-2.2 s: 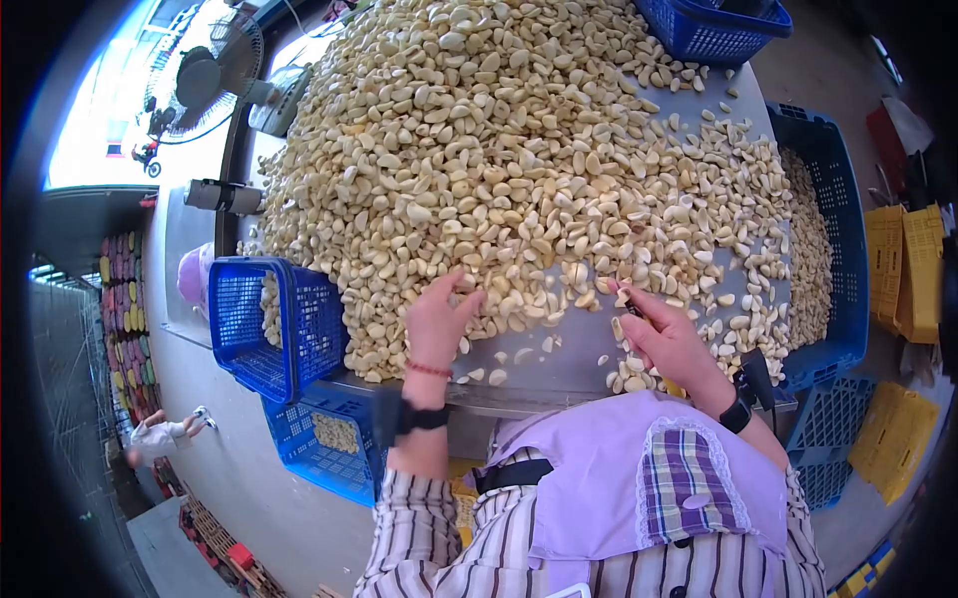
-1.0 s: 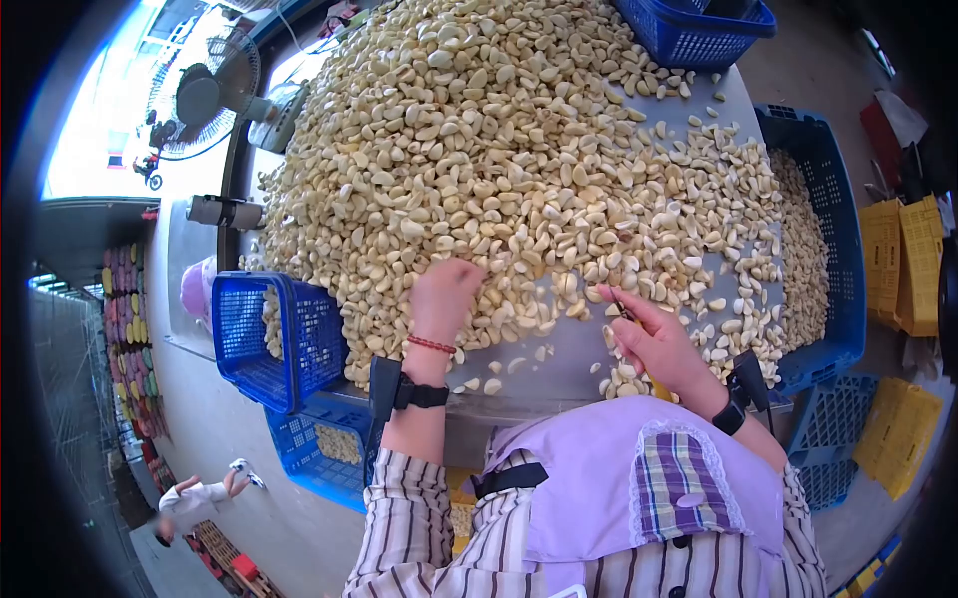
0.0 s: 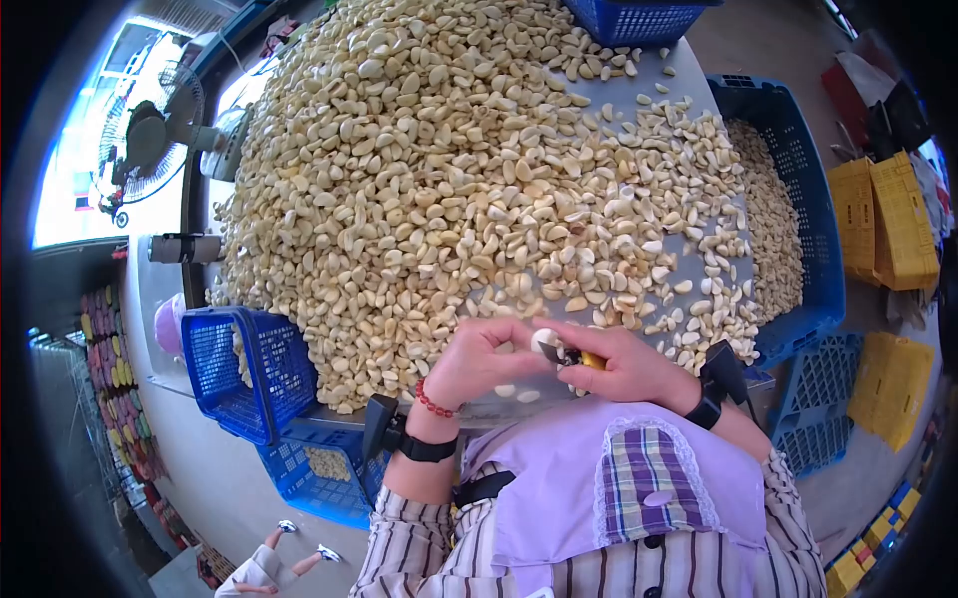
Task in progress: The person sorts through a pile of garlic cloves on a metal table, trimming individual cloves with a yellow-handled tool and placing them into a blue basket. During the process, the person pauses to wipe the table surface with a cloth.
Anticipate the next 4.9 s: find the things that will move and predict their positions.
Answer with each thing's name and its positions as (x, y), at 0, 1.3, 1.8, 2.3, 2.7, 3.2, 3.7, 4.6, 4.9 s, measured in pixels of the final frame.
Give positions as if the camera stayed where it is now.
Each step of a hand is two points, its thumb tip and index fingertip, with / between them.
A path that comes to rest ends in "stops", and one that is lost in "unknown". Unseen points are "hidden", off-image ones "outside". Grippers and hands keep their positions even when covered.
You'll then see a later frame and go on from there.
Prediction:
yellow-handled knife: (584, 357) (696, 312) (729, 326) (727, 334) (781, 328) (761, 343) (766, 341) (734, 345) (773, 321)
garlic clove: hidden hidden hidden hidden hidden hidden (632, 288) (645, 310) hidden
left hand: (539, 360)/(532, 355) (598, 274)/(591, 254) (583, 332)/(606, 316) (600, 348)/(594, 339) (672, 363)/(691, 358) (645, 282)/(632, 271) (628, 283)/(626, 274) (634, 308)/(625, 299) (226, 302)/(215, 294)
right hand: (565, 377)/(541, 318) (702, 256)/(685, 234) (746, 267)/(727, 252) (734, 278)/(718, 255) (810, 276)/(789, 255) (779, 286)/(761, 265) (770, 305)/(750, 281) (738, 292)/(716, 264) (792, 265)/(763, 246)

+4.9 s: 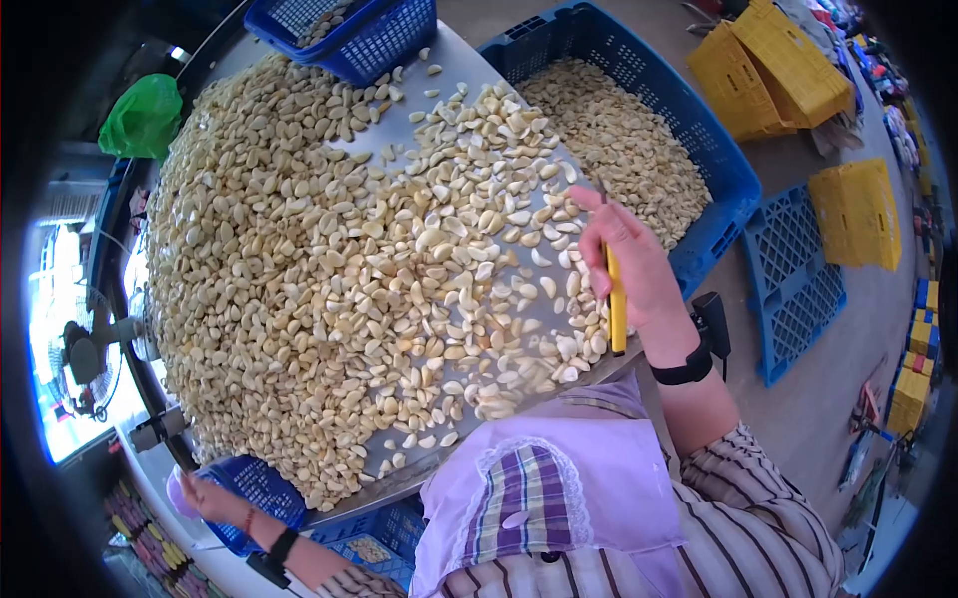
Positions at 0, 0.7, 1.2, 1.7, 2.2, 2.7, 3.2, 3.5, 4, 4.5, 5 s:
yellow-handled knife: (614, 281) (548, 276) (492, 316) (500, 298) (465, 328) (533, 307) (539, 309) (560, 318) (538, 263) (447, 221) (317, 162)
garlic clove: hidden hidden hidden (382, 268) (420, 307) hidden hidden hidden hidden hidden hidden
left hand: (196, 467)/(187, 464) (492, 334)/(484, 291) (332, 267)/(322, 268) (379, 277)/(382, 264) (421, 332)/(425, 298) (404, 286)/(411, 269) (456, 270)/(452, 279) (446, 244)/(442, 226) (444, 216)/(443, 195) (200, 208)/(206, 193) (226, 220)/(231, 201)
right hand: (600, 210)/(568, 203) (539, 210)/(510, 205) (457, 266)/(443, 256) (467, 282)/(463, 254) (454, 353)/(433, 284) (504, 262)/(486, 233) (505, 290)/(495, 241) (516, 271)/(506, 254) (526, 262)/(517, 222) (423, 221)/(415, 177) (327, 161)/(316, 149)

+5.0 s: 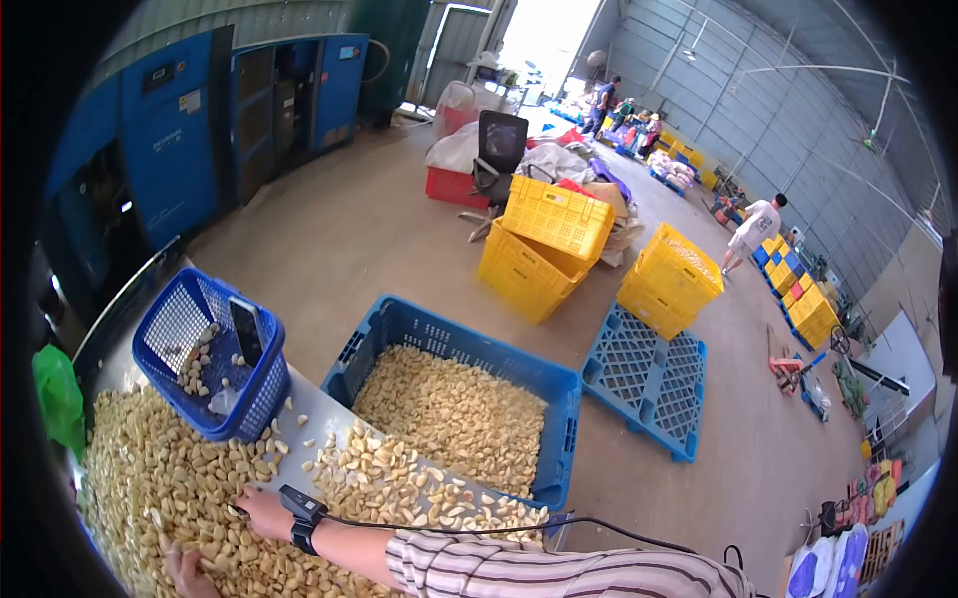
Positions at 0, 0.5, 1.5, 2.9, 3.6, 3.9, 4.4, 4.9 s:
yellow-handled knife: (247, 514) (301, 544) (456, 590) (452, 594) outside outside outside outside
garlic clove: hidden hidden hidden (337, 597) outside outside hidden hidden
left hand: (194, 565)/(191, 549) outside outside outside outside outside (316, 580)/(312, 577) outside
right hand: (255, 514)/(241, 503) (328, 578)/(312, 578) (418, 584)/(400, 571) (414, 583)/(395, 574) outside outside (413, 591)/(392, 579) outside/(384, 589)

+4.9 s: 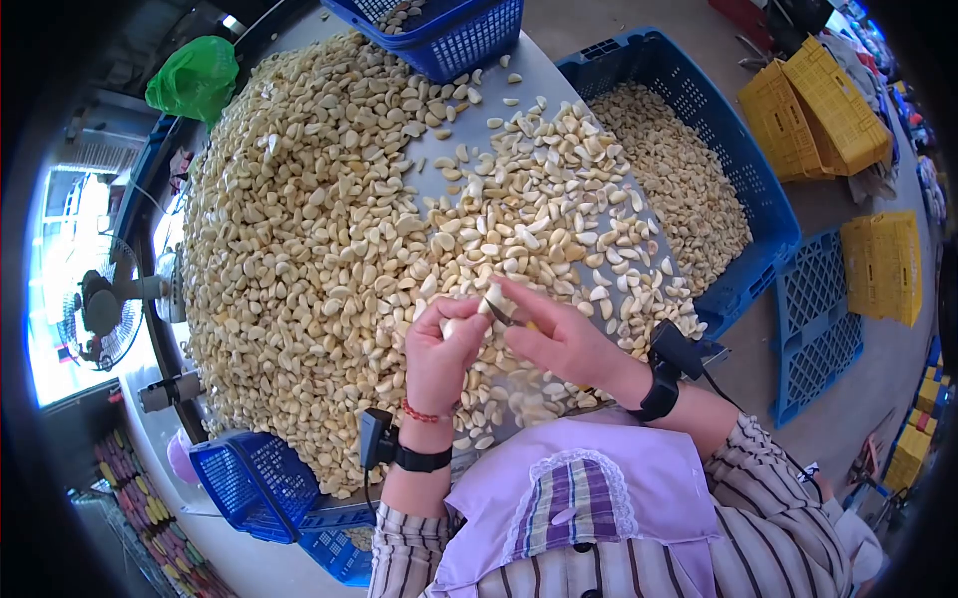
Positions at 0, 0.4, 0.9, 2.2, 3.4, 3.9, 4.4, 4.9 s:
yellow-handled knife: (524, 329) (550, 366) (608, 315) (512, 388) (532, 366) (507, 351) (489, 389) (549, 347)
garlic clove: hidden hidden hidden hidden (410, 328) (448, 330) (446, 385) hidden
left hand: (474, 315)/(471, 305) (485, 333)/(478, 325) (240, 409)/(246, 400) (415, 412)/(416, 393) (396, 363)/(405, 334) (436, 341)/(440, 331) (419, 390)/(440, 389) (428, 285)/(426, 276)
right hand: (509, 335)/(499, 281) (512, 331)/(485, 299) (586, 259)/(568, 237) (475, 373)/(452, 348) (492, 343)/(477, 314) (489, 360)/(478, 312) (473, 388)/(446, 355) (519, 305)/(503, 287)

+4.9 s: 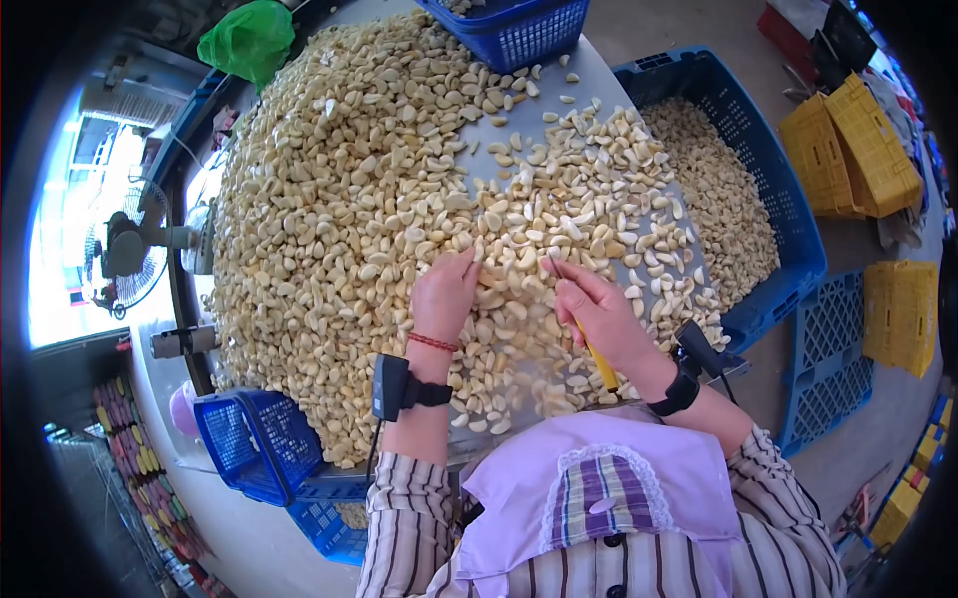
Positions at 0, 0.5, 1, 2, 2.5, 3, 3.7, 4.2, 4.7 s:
yellow-handled knife: (585, 333) (560, 325) (603, 313) (586, 351) (559, 339) (573, 360) (596, 336) (579, 349) (532, 353)
garlic clove: (477, 253) (495, 331) hidden hidden hidden hidden hidden hidden hidden
garlic clove: hidden hidden hidden (527, 313) (524, 321) (506, 336) hidden hidden hidden
left hand: (472, 261)/(469, 253) (471, 327)/(484, 334) (508, 218)/(496, 218) (518, 323)/(530, 314) (512, 333)/(516, 320) (494, 338)/(504, 329) (283, 359)/(265, 354) (480, 354)/(468, 349) (469, 342)/(458, 327)
right hand: (563, 287)/(547, 270) (539, 318)/(527, 274) (583, 276)/(569, 250) (553, 333)/(530, 296) (542, 359)/(519, 299) (546, 324)/(519, 294) (577, 279)/(552, 284) (551, 303)/(535, 298) (516, 370)/(507, 318)

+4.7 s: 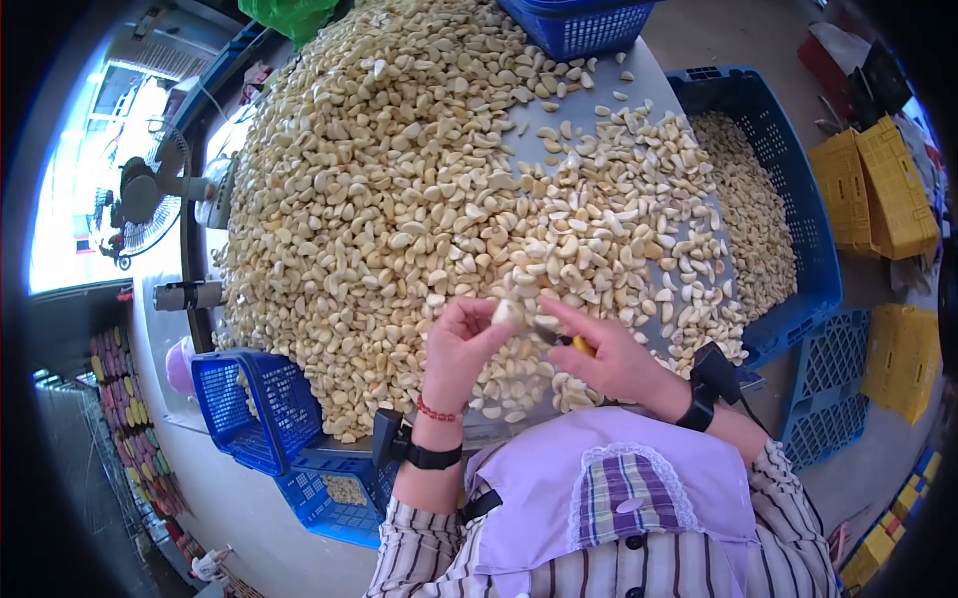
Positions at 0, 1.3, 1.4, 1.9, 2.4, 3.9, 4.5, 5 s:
yellow-handled knife: (572, 342) (609, 342) (604, 346) (604, 342) (602, 359) (594, 334) (664, 333) (642, 347)
garlic clove: hidden hidden hidden (453, 262) (515, 340) hidden hidden hidden
left hand: (507, 324)/(496, 308) (439, 254)/(441, 252) (440, 225)/(424, 224) (449, 266)/(455, 261) (515, 331)/(513, 326) (550, 311)/(551, 295) (192, 373)/(191, 370) (504, 331)/(508, 303)
right hand: (556, 358)/(549, 304) (581, 315)/(567, 285) (579, 313)/(565, 285) (582, 321)/(571, 287) (569, 328)/(552, 290) (574, 347)/(573, 283) (653, 287)/(636, 258) (633, 293)/(615, 275)

